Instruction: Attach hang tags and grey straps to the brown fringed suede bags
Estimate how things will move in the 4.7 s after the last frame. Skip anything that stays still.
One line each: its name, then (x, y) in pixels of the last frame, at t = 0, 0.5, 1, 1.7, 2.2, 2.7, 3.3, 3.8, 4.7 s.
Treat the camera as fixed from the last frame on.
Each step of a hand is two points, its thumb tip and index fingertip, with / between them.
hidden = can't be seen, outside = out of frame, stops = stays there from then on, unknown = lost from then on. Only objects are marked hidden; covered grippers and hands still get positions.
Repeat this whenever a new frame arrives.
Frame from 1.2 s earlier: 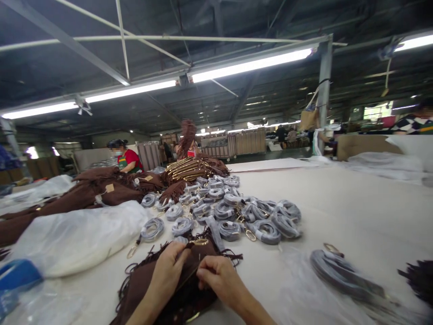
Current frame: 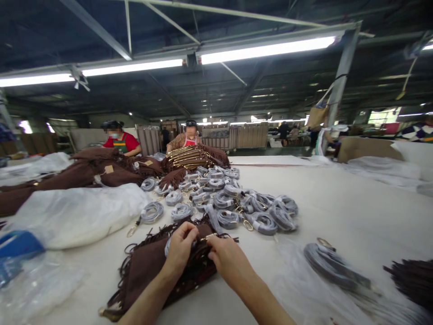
brown fringed suede bag: (162, 273) (159, 273) (182, 237) (158, 271) (156, 272) (155, 275) (154, 274) (163, 275) (173, 271)
coiled grey strap with gold clasp: (171, 246) (171, 245) (177, 240) (172, 247) (172, 246) (171, 247) (173, 247) (184, 247) (223, 308)
right hand: (215, 255)/(207, 251) (219, 243)/(218, 249) (207, 242)/(210, 239) (207, 235)/(205, 235) (205, 239)/(204, 244) (204, 242)/(205, 249) (207, 247)/(208, 260) (210, 233)/(207, 241) (233, 319)/(227, 277)

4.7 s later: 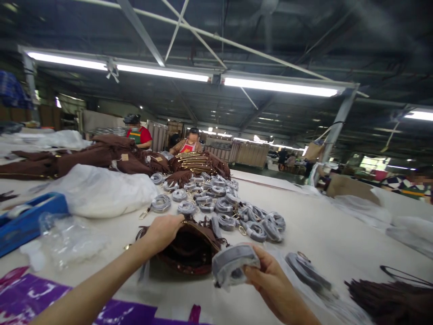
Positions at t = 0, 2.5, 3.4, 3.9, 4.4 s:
brown fringed suede bag: (186, 248) (184, 249) (172, 237) (173, 232) (172, 231)
left hand: (180, 224)/(180, 229) (135, 265)/(150, 253) (169, 254)/(190, 248) (195, 263)/(214, 252) (205, 257)/(216, 258)
right hand: (242, 270)/(236, 251) (173, 284)/(166, 263) (280, 276)/(278, 290) (305, 319)/(285, 304) (296, 295)/(295, 304)

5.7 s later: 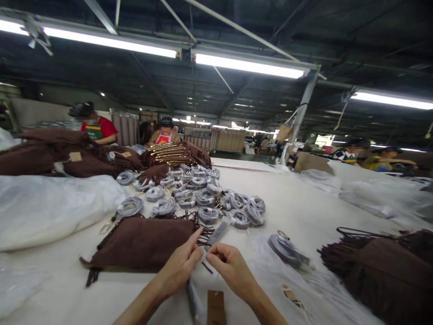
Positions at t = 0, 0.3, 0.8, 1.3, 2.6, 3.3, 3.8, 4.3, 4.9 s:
left hand: (202, 249)/(206, 247) (205, 252)/(201, 263) (200, 244)/(189, 260) (192, 257)/(197, 262) (196, 245)/(194, 248) (196, 246)/(194, 250) (194, 258)/(197, 253) (196, 242)/(196, 226) (203, 244)/(204, 247)
right hand: (207, 255)/(210, 264) (217, 256)/(216, 261) (202, 255)/(201, 259) (204, 260)/(201, 265) (201, 253)/(198, 259) (198, 253)/(196, 261) (197, 256)/(195, 264) (201, 251)/(196, 252) (203, 244)/(204, 256)

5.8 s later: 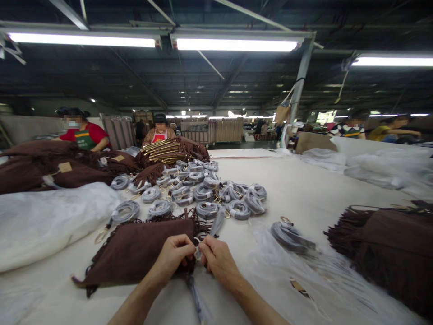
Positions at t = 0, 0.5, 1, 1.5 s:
brown cardboard hang tag: hidden (209, 268) (206, 278) hidden
left hand: (196, 248)/(193, 254) (187, 239)/(188, 241) (193, 249)/(198, 242) (206, 276)/(213, 267)
right hand: (201, 245)/(203, 257) (211, 270)/(204, 255) (214, 281)/(209, 267) (201, 253)/(197, 253)

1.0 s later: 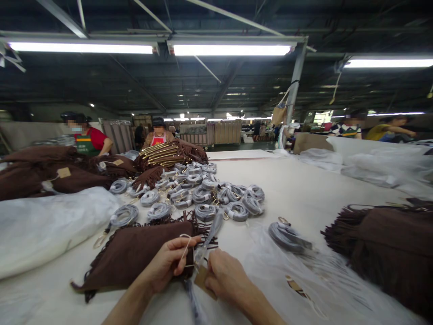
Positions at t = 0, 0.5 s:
left hand: (191, 252)/(196, 244) (204, 278)/(210, 268)
right hand: (212, 283)/(207, 270) (199, 255)/(195, 255)

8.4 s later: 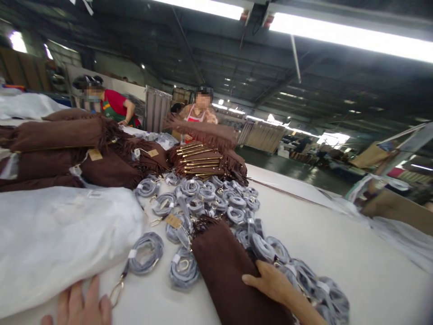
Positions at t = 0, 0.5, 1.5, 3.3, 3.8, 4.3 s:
brown fringed suede bag: (230, 275) outside outside hidden hidden hidden
brown fringed suede bag: (203, 134) (203, 134) (203, 134) (200, 226) (203, 208) (221, 215)
right hand: (246, 274)/(253, 276) outside unknown

